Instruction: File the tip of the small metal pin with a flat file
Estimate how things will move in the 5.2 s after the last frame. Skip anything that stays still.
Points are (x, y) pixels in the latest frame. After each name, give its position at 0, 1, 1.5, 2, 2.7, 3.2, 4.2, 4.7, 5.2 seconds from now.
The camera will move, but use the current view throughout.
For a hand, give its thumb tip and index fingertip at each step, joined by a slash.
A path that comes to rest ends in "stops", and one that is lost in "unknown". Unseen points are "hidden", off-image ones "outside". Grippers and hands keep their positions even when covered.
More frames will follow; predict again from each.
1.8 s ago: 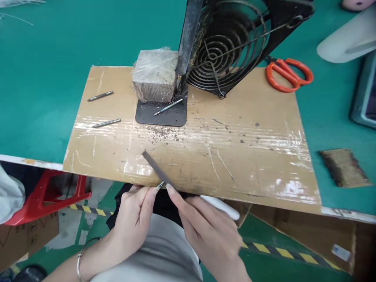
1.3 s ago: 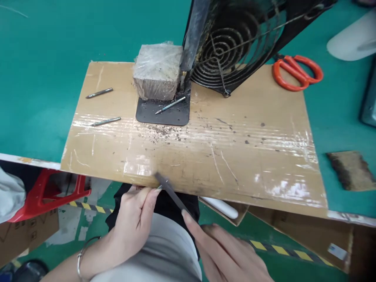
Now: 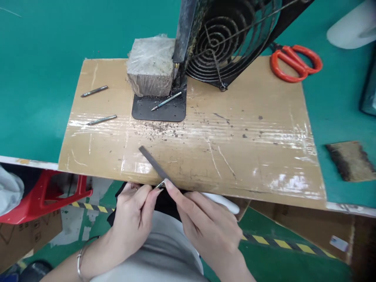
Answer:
flat metal file: (162, 173) (174, 192) (173, 195) (172, 198) (177, 181) (173, 179) (163, 174) (177, 197) (172, 188)
small metal pin: (160, 186) (159, 188) (155, 193) (158, 194) (161, 185) stops
left hand: (149, 188)/(148, 214) (151, 189)/(147, 215) (163, 189)/(153, 211) (173, 197)/(152, 224) (152, 189)/(150, 219) (153, 188)/(150, 219) (154, 187)/(148, 218) stops

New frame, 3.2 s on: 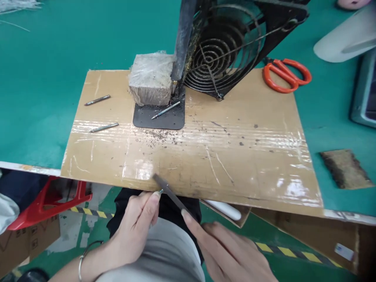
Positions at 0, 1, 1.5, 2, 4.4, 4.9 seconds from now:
flat metal file: (172, 184) (163, 179) (177, 202) (172, 193) (170, 179) (182, 195)

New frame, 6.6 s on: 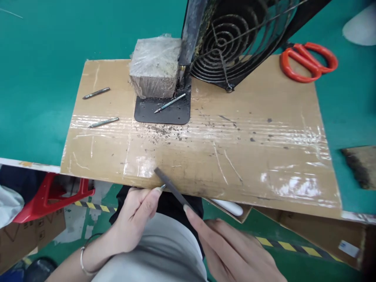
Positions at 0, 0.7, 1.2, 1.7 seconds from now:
flat metal file: (179, 197) (175, 178) (195, 188) (187, 189)
small metal pin: (162, 188) (163, 186) (162, 189) (146, 196)
left hand: (156, 188)/(146, 221) (156, 189)/(147, 216) (157, 192)/(150, 213) (143, 199)/(146, 217)
right hand: (200, 214)/(181, 204) (196, 200)/(182, 191) (213, 208)/(219, 203) (202, 206)/(203, 196)

